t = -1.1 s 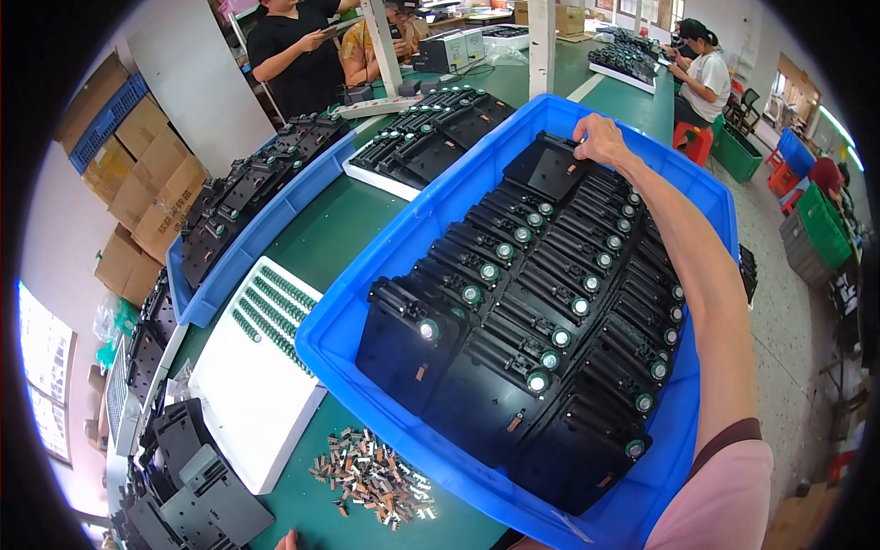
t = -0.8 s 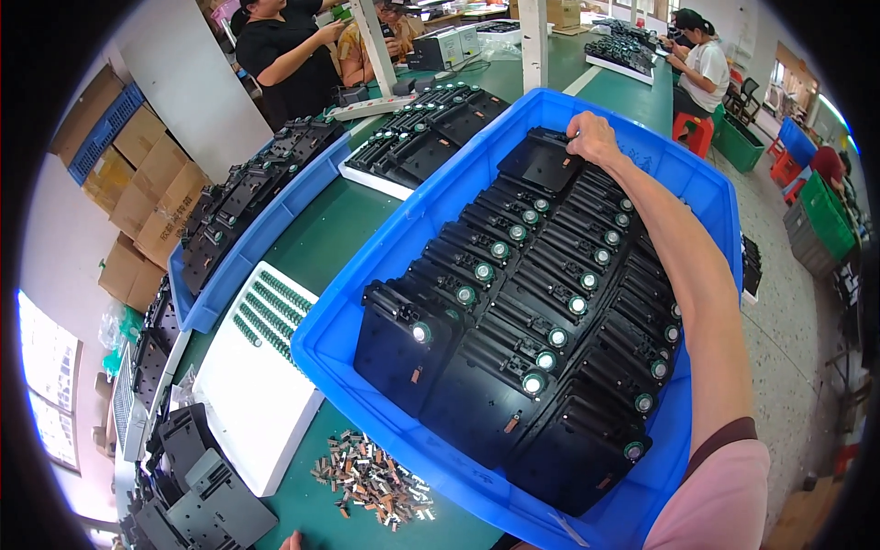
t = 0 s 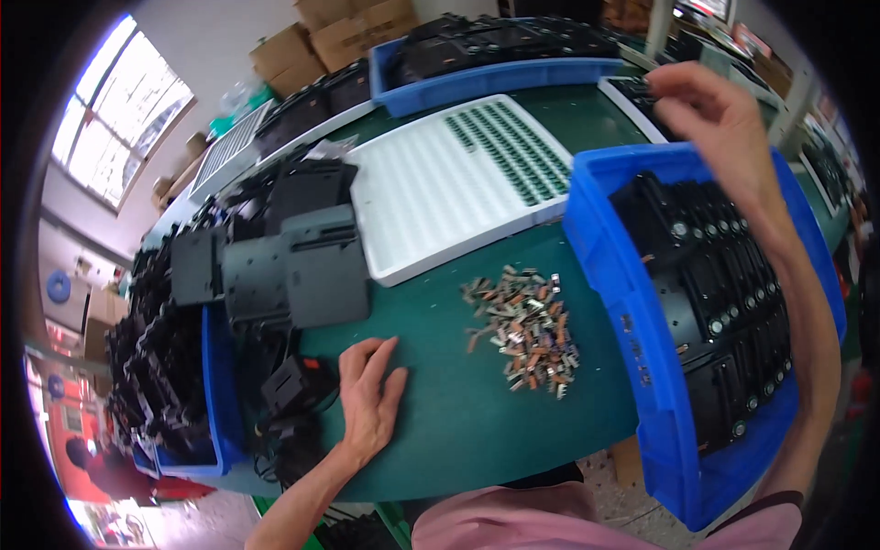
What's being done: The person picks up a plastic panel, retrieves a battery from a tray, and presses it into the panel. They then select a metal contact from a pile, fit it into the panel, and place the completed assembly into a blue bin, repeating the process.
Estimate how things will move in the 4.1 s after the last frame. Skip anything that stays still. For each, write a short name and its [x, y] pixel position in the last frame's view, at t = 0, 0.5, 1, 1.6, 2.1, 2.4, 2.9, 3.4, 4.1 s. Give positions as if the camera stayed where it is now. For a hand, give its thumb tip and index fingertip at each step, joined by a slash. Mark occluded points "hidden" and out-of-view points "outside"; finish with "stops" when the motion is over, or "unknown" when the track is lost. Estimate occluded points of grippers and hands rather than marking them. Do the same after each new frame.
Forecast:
black plastic panel: [326, 268] [327, 269] [334, 274] [397, 311] [414, 398] [419, 400] [427, 391] [422, 393] [420, 393]
left hand: [401, 375]/[395, 342] [419, 365]/[408, 333] [419, 364]/[407, 333] [439, 434]/[435, 429] [411, 374]/[418, 333] [413, 369]/[413, 339] [413, 364]/[407, 338] [416, 370]/[409, 343] [415, 362]/[405, 337]
right hand: [674, 109]/[659, 86] [360, 247]/[348, 214] [366, 239]/[364, 222] [417, 239]/[414, 232] [422, 332]/[421, 325] [431, 304]/[421, 304] [500, 143]/[492, 139] [487, 134]/[486, 135] [432, 257]/[422, 249]

